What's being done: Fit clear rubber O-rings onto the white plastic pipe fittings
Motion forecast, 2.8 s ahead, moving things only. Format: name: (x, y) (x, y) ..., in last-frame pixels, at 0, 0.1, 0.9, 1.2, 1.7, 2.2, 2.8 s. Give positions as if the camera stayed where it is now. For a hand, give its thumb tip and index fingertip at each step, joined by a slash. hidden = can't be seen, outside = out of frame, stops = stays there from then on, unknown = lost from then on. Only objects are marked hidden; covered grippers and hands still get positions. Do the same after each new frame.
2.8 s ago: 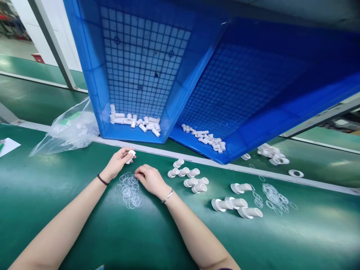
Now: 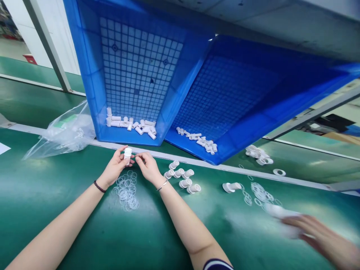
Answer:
white plastic pipe fitting: (128, 156) (126, 156) (132, 170) (131, 162) (129, 167) (144, 159) (164, 165)
left hand: (131, 158)/(128, 147) (129, 157)/(128, 148) (138, 174)/(137, 171) (134, 160)/(133, 159) (130, 158)/(132, 155) (136, 160)/(137, 156) (135, 130)/(133, 128)
right hand: (135, 159)/(133, 158) (132, 169)/(132, 169) (139, 163)/(139, 165) (136, 160)/(136, 161) (137, 162)/(138, 162) (147, 162)/(146, 162) (138, 175)/(134, 171)

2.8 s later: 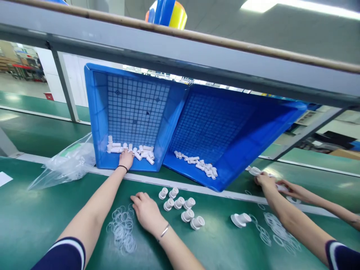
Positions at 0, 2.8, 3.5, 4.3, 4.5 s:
white plastic pipe fitting: hidden (129, 199) (121, 188) (129, 202) (129, 199)
left hand: (133, 156)/(132, 154) (130, 194)/(132, 191) (124, 189)/(124, 178) (133, 206)/(133, 203) (133, 201)/(132, 193)
right hand: (135, 206)/(131, 201) (184, 163)/(187, 161) (127, 198)/(127, 198) (193, 226)/(192, 222) (197, 238)/(197, 237)

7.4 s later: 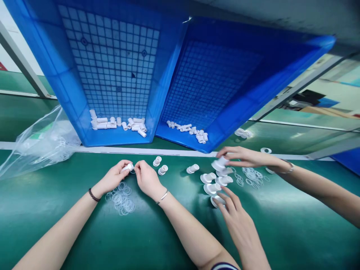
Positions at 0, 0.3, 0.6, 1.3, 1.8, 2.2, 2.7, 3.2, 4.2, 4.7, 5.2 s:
white plastic pipe fitting: (128, 168) (130, 173) (130, 171) (126, 169) (130, 166) (124, 166) (120, 161) (126, 174) (120, 166) (172, 156) (174, 154)
slim white plastic tube: hidden hidden hidden hidden (180, 129) (127, 163) hidden hidden hidden hidden hidden
left hand: (131, 170)/(132, 164) (134, 174)/(132, 173) (133, 171)/(132, 167) (128, 164)/(131, 166) (132, 166)/(133, 165) (128, 166)/(129, 160) (122, 161)/(123, 155) (132, 176)/(130, 174) (117, 161)/(123, 161) (136, 149)/(139, 144) (144, 139)/(144, 137)
right hand: (142, 170)/(140, 171) (183, 172)/(184, 182) (135, 165)/(134, 167) (188, 137)/(188, 134) (181, 134)/(181, 130) (131, 167)/(123, 159) (128, 176)/(127, 177) (135, 167)/(133, 169) (123, 178)/(122, 175) (176, 160)/(173, 159) (178, 159)/(175, 157)

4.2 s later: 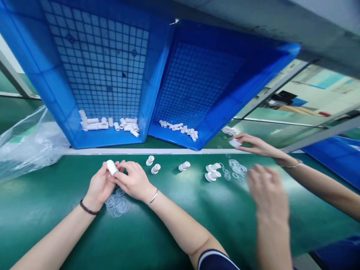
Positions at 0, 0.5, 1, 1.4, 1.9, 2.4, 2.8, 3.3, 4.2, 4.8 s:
white plastic pipe fitting: (112, 167) (163, 155) (165, 152) (179, 156) (192, 167) stops
white plastic pipe fitting: hidden hidden hidden (127, 144) (125, 156) (109, 160) (115, 166) (119, 175) (116, 171) (112, 166)
left hand: (110, 162)/(116, 161) (129, 149)/(132, 144) (136, 139)/(137, 137) (130, 143)/(128, 140) (130, 155)/(128, 149) (113, 157)/(113, 156) (116, 165)/(117, 160) (124, 177)/(122, 175) (118, 165)/(121, 168) (114, 164)/(114, 162)
right hand: (115, 179)/(115, 176) (168, 158)/(165, 157) (169, 157)/(167, 155) (183, 157)/(181, 156) (198, 167)/(197, 166) (116, 182)/(116, 181) (121, 176)/(120, 178) (126, 168)/(125, 170) (121, 167)/(122, 169) (191, 131)/(191, 129)

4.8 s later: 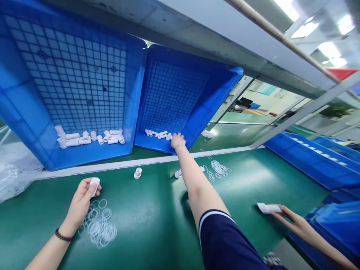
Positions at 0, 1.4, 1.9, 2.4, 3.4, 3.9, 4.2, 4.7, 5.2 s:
white plastic pipe fitting: (94, 186) hidden hidden (103, 191) (99, 188) (85, 191) (85, 191) (86, 191) (99, 189)
right hand: (174, 138)/(174, 136) (187, 196)/(196, 208) (187, 195)/(196, 209) (115, 186)/(115, 187) (104, 180)/(105, 184) unknown

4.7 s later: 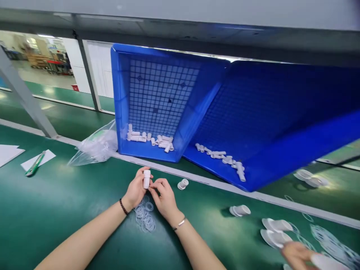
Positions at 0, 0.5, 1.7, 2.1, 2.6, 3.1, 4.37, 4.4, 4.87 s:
white plastic pipe fitting: (146, 178) (155, 182) (157, 186) (157, 183) (229, 200) (230, 203) (233, 202) stops
left hand: (144, 172)/(146, 168) (150, 178)/(150, 179) (150, 183)/(147, 180) (149, 179)/(149, 179) (139, 170)/(140, 170) (132, 138)/(136, 135) (155, 185)/(152, 177) stops
right hand: (150, 187)/(148, 186) (151, 186)/(151, 183) (158, 188)/(156, 184) (160, 186)/(159, 185) (227, 198)/(228, 198) (236, 201)/(237, 205) (159, 179)/(158, 180) stops

